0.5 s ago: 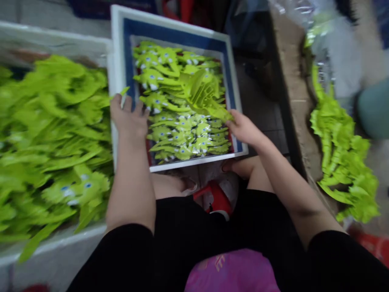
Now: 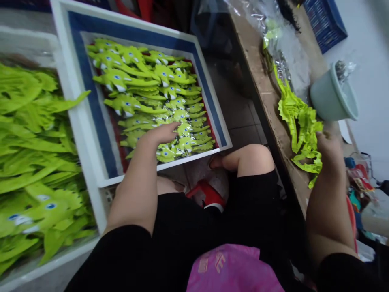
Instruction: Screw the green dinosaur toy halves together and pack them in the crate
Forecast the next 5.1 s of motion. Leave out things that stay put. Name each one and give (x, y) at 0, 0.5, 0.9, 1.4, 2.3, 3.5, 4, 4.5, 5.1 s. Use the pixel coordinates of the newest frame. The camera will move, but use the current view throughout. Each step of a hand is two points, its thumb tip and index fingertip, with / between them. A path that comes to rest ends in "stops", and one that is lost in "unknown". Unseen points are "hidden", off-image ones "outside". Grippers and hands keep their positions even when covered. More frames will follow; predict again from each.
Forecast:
green dinosaur toy half: hidden hidden hidden (198, 122) (190, 118) hidden hidden hidden hidden
green dinosaur toy half: hidden hidden hidden (200, 120) (193, 115) hidden (185, 79) (300, 106) hidden
left hand: (178, 134)/(180, 125) (152, 135)/(160, 136) (151, 134)/(161, 132) (195, 141)/(198, 116) (177, 99)/(180, 105) unknown
right hand: (313, 122)/(314, 125) (170, 125)/(168, 119) (156, 119)/(154, 114) (206, 110)/(207, 117) (194, 119)/(193, 111) (203, 121)/(197, 95) (216, 109)/(221, 110) (317, 104)/(305, 104) (145, 98)/(137, 84)

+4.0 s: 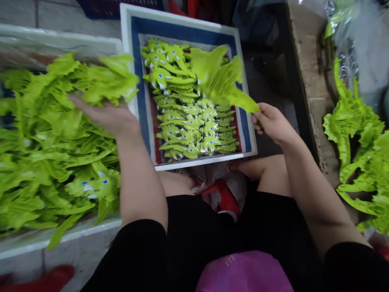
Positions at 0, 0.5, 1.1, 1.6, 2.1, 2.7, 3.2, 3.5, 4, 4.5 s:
green dinosaur toy half: (222, 79) (376, 122) hidden hidden hidden hidden hidden hidden hidden hidden
green dinosaur toy: hidden hidden (155, 76) (155, 76) (155, 76) (160, 106) hidden hidden hidden hidden
right hand: (250, 115)/(255, 117) outside (181, 95)/(175, 80) (177, 90)/(169, 72) (176, 85)/(167, 70) (181, 107)/(168, 98) (185, 128)/(182, 123) (191, 112)/(189, 102) (171, 125)/(185, 115) (202, 150)/(192, 142)

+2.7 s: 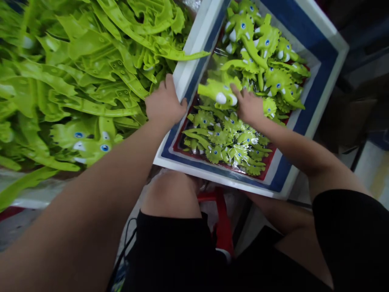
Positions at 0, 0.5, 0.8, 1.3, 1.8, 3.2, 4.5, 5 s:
left hand: (192, 98)/(167, 75) (184, 102)/(168, 74) (183, 105)/(167, 76) (183, 106)/(169, 76) (183, 106)/(168, 74) (182, 105)/(168, 75) (187, 100)/(168, 74) (186, 100)/(168, 75)
right hand: (241, 106)/(232, 86) (227, 129)/(225, 120) (241, 114)/(244, 101) (212, 116)/(231, 112) (231, 162)/(224, 146) (267, 107)/(273, 103) (220, 108)/(215, 103) (240, 136)/(238, 131)

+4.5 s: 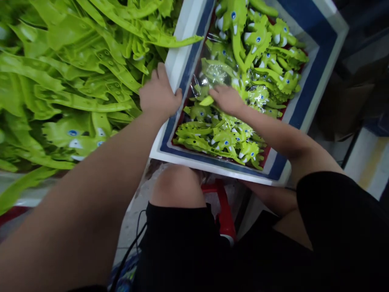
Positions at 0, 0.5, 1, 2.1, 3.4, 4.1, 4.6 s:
right hand: (215, 99)/(211, 94) (237, 127)/(235, 123) (259, 92)/(266, 76) (234, 73)/(254, 51) (339, 150)/(319, 126) (285, 154)/(285, 119) (280, 164)/(286, 119)

